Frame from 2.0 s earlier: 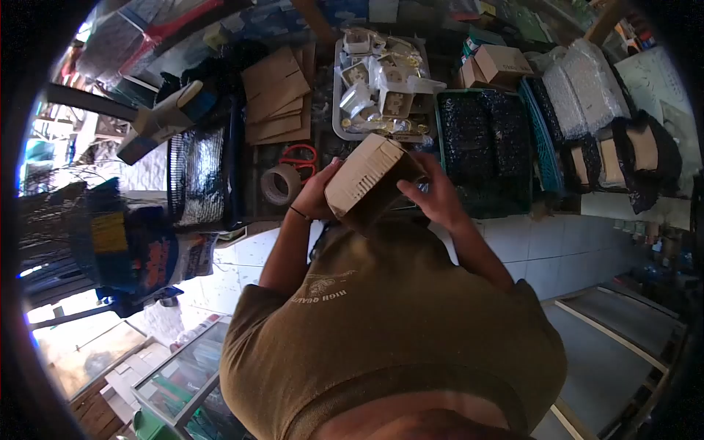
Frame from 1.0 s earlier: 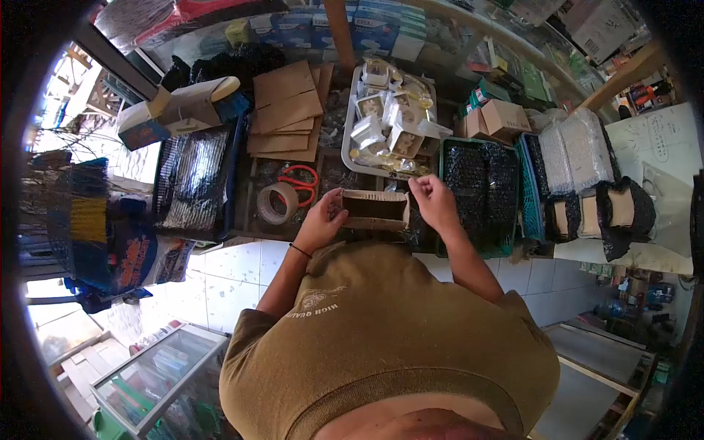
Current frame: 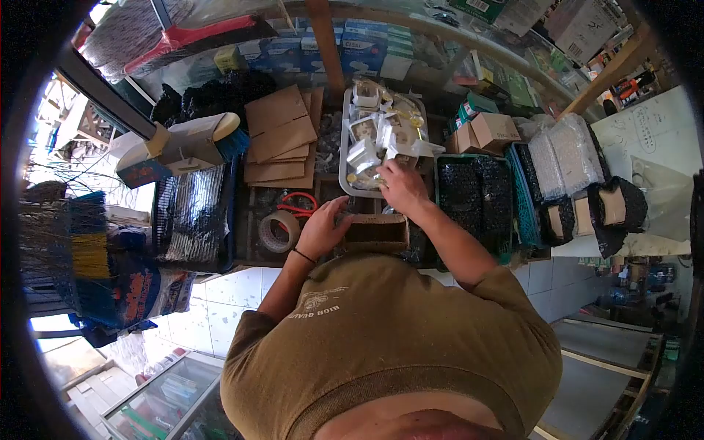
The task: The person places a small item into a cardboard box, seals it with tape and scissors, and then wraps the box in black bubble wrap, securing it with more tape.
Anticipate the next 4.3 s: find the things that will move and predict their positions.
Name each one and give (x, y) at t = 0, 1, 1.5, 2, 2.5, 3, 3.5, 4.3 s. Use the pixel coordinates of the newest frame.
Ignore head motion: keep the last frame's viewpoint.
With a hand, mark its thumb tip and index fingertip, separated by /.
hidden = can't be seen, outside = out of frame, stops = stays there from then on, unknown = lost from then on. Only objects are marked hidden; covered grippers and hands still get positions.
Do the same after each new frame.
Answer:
small cardboard box: (376, 231) (375, 234) (378, 234) (375, 229) (377, 230) (377, 232) (362, 234) (365, 237)
brass part in clear plastic bag: hidden hidden hidden (384, 99) (398, 108) (423, 135) (387, 223) (357, 226)
left hand: (351, 218)/(346, 197) (353, 225)/(350, 209) (357, 224)/(353, 206) (357, 225)/(352, 204) (355, 226)/(352, 209) (354, 230)/(352, 209) (347, 234)/(349, 219) (342, 227)/(343, 219)
right hand: (381, 185)/(380, 171) (381, 186)/(380, 177) (393, 114)/(402, 103) (383, 106)/(386, 97) (400, 112)/(400, 103) (427, 141)/(429, 130) (382, 235)/(380, 232) (376, 235)/(378, 230)

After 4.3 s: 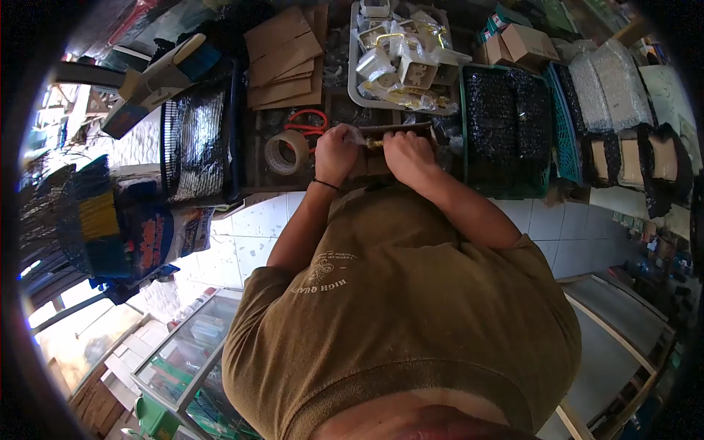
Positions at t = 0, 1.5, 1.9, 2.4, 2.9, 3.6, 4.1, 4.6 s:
small cardboard box: (380, 152) (394, 153) (387, 156) (390, 152) (394, 151) (397, 154) (407, 153) (399, 155)
brass part in clear plastic bag: (370, 141) hidden hidden hidden (397, 152) (397, 152) hidden hidden
left hand: (352, 141)/(353, 133) (372, 132)/(366, 125) (368, 139)/(363, 127) (371, 133)/(363, 126) (382, 137)/(379, 121) (371, 143)/(375, 128) (384, 151)/(384, 135) (374, 155)/(375, 142)
right hand: (392, 150)/(394, 144) (416, 158)/(408, 146) (408, 163)/(406, 146) (398, 168)/(410, 149) (405, 178)/(408, 171) (430, 144)/(436, 118) (427, 160)/(432, 154) (420, 164)/(427, 154)

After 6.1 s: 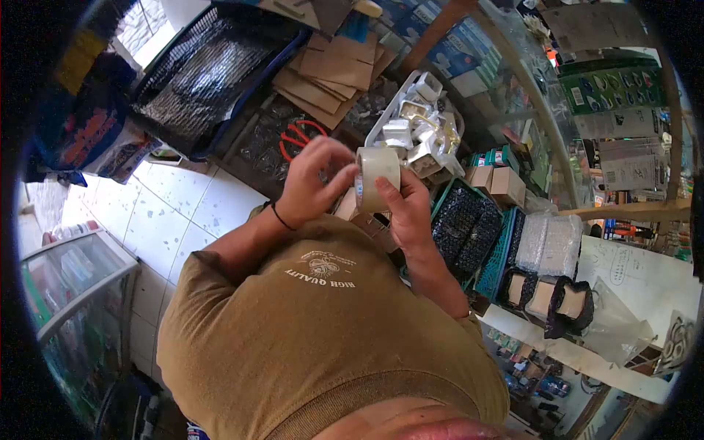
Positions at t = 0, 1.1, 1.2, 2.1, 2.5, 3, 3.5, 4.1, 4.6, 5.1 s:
roll of clear packing tape: (377, 178) (355, 193) (354, 194) (355, 213) (355, 214) (354, 215) (341, 199) (336, 207) (323, 216) (314, 228)
left hand: (355, 172)/(351, 160) (345, 177)/(345, 174) (346, 178)/(346, 175) (355, 189)/(356, 179) (351, 197)/(363, 174) (359, 188)/(357, 175) (347, 180)/(342, 171) (329, 177)/(325, 172) (309, 174)/(304, 174) (288, 181)/(291, 177)
right hand: (380, 179)/(373, 170) (351, 202)/(350, 194) (350, 203)/(350, 195) (365, 190)/(362, 184) (370, 186)/(365, 180) (366, 184)/(362, 178) (364, 190)/(363, 178) (331, 195)/(324, 193) (312, 214)/(313, 215) (313, 146)/(322, 146)

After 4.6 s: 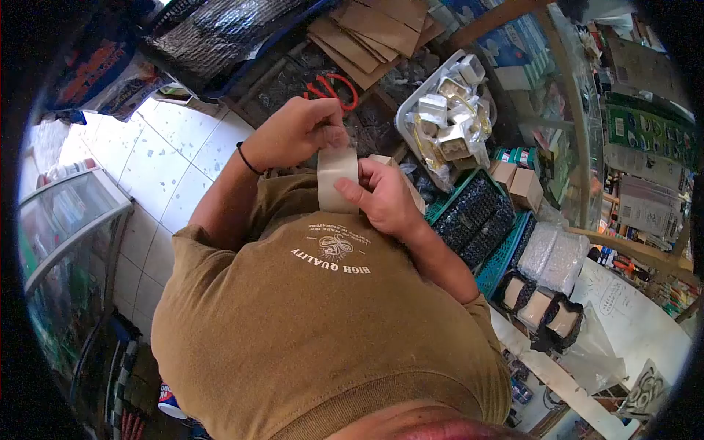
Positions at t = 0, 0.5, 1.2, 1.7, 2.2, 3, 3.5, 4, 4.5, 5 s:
roll of clear packing tape: (338, 180) (321, 193) (322, 190) (344, 193) (351, 187) (349, 193) (347, 195) (346, 196) (343, 196) (341, 192)
orange-handled scissors: (328, 92) (328, 92) (346, 98) (448, 175) (434, 163) (424, 162) stops
strip of clear tape: hidden hidden hidden hidden hidden hidden hidden hidden (362, 128) (338, 111)
left hand: (340, 135)/(334, 134) (317, 139)/(320, 135) (321, 140)/(315, 140) (353, 138)/(349, 139) (367, 133)/(364, 134) (366, 144)/(357, 140) (362, 145)/(357, 143) (362, 145)/(356, 144) (360, 125)/(361, 137) (331, 111)/(354, 129)
right hand: (338, 181)/(335, 181) (346, 104)/(355, 106) (345, 102)/(350, 88) (455, 213)/(449, 171) (441, 206)/(427, 151) (427, 207)/(423, 161) (428, 208)/(433, 167) (424, 202)/(436, 166) (422, 191)/(435, 164) (419, 197)/(430, 165)

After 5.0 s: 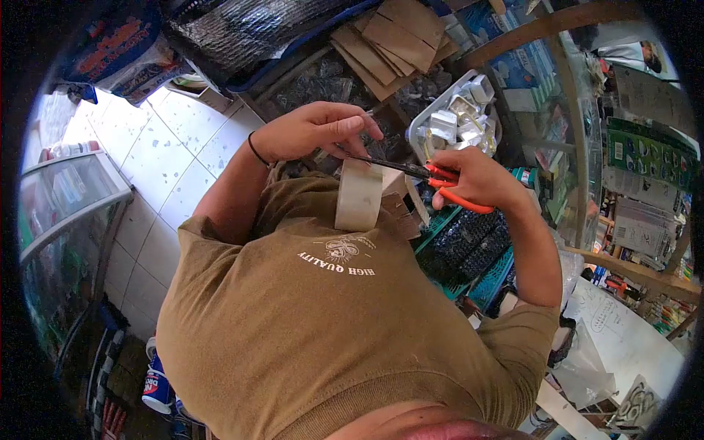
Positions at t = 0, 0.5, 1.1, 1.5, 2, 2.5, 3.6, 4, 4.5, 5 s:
roll of clear packing tape: (359, 196) (354, 197) (338, 197) (336, 195) (343, 182) (351, 110) stops
orange-handled scissors: (431, 176) (434, 137) (341, 111) (326, 102) (339, 110) stops
strip of clear tape: (365, 119) (345, 118) (311, 125) (311, 123) (305, 109) (297, 106) (416, 145) (429, 184) (423, 200) (423, 199)
left hand: (360, 118)/(377, 137) (337, 120)/(363, 140) (306, 126)/(338, 145) (305, 124)/(337, 144) (300, 109)/(335, 126) (302, 105)/(255, 66) (380, 119)/(376, 106) (429, 182)/(429, 174) (428, 196)/(420, 191) (428, 198)/(419, 194)
right hand: (431, 207)/(442, 178) (421, 153)/(440, 146) (339, 116)/(354, 107) (332, 110)/(343, 97) (347, 189)/(341, 187) (336, 133)/(342, 127) (422, 163)/(412, 160) (430, 190)/(421, 189) (422, 207)/(416, 209) (425, 203)/(424, 212)

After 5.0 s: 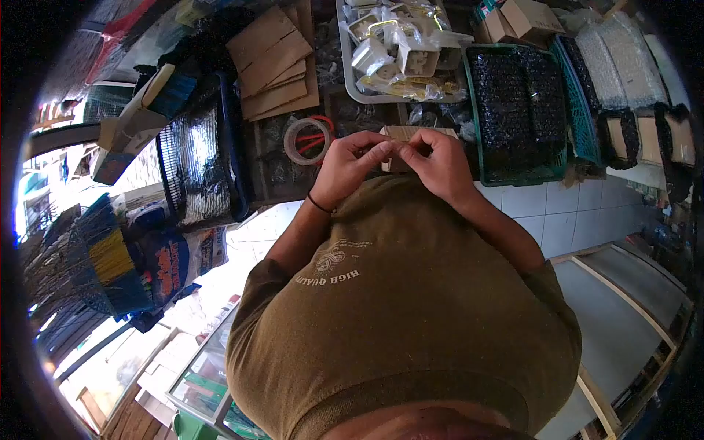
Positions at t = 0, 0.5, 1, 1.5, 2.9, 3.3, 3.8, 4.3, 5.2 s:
strip of clear tape: (395, 146) (392, 145) (394, 148) (402, 150) (449, 153) (445, 151) stops
left hand: (389, 146)/(389, 145) (388, 150)/(394, 149) (388, 148)/(398, 153) (394, 157)/(404, 146) (412, 174)/(412, 131) (411, 173)/(416, 132) stops
right hand: (399, 147)/(412, 151) (398, 145)/(413, 151) (398, 151)/(411, 153) (408, 148)/(408, 143) (459, 147)/(457, 146) (452, 151)/(453, 152) (450, 154)/(454, 155) (449, 155)/(453, 155) (445, 158)/(454, 153)

